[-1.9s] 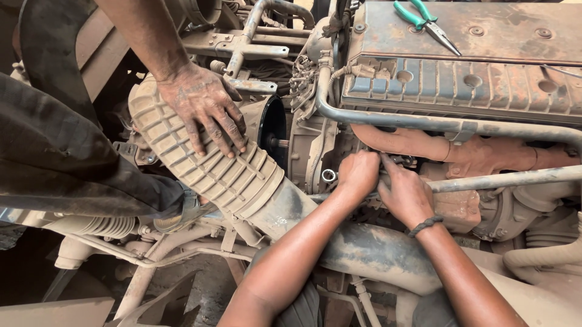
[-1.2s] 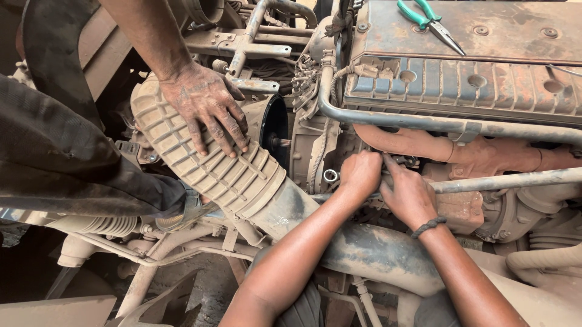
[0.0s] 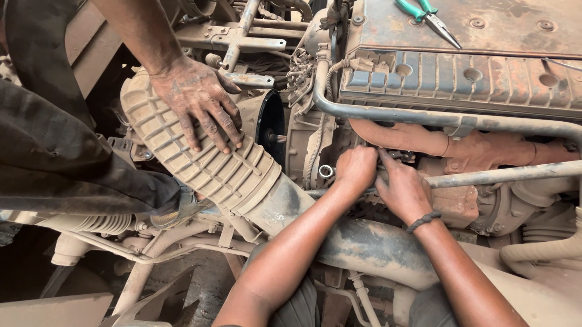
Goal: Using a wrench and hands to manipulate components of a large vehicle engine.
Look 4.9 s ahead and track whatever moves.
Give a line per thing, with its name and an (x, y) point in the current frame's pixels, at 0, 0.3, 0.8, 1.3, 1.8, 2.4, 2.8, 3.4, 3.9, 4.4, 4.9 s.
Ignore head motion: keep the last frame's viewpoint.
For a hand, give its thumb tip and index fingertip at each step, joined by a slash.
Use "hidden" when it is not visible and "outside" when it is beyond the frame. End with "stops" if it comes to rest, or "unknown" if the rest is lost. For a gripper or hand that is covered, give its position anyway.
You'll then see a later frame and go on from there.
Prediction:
silver metal wrench: (326, 172) (326, 171) (326, 171) (326, 172) (336, 173) (332, 172) (329, 169) (312, 162) (315, 166) (315, 169) (315, 171)
left hand: (369, 162)/(368, 163) (368, 163)/(367, 163) (369, 163)/(367, 164) (369, 163)/(367, 164) (376, 162)/(376, 166) (371, 164)/(372, 168) (375, 164)/(371, 164) (377, 160)/(364, 155) (386, 166)/(375, 161) stops
right hand: (380, 179)/(382, 145) (380, 180)/(382, 145) (380, 180)/(383, 145) (381, 180)/(382, 146) (295, 256)/(303, 237) (317, 224)/(344, 231) (371, 164)/(375, 168) (376, 166)/(382, 143) (377, 174)/(383, 156) (372, 176)/(387, 168) (376, 176)/(386, 164)

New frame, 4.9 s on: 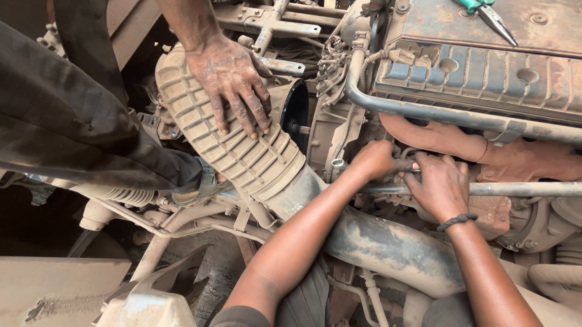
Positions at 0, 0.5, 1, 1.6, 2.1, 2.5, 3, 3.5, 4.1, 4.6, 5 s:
left hand: (415, 169)/(390, 167) (416, 169)/(388, 169) (415, 168)/(394, 170) (417, 166)/(401, 168) (419, 164)/(401, 169) (418, 165)/(403, 160) (416, 166)/(398, 163) (414, 163)/(396, 165) (415, 165)/(397, 165) (415, 163)/(402, 165) (414, 163)/(403, 164)
right hand: (404, 176)/(416, 164) (400, 175)/(415, 167) (406, 173)/(415, 164) (413, 171)/(418, 167) (413, 169)/(418, 165) (414, 170)/(418, 159) (410, 174)/(418, 163) (412, 170)/(417, 167) (412, 173)/(416, 164) (413, 168)/(416, 164) (412, 166)/(416, 165)

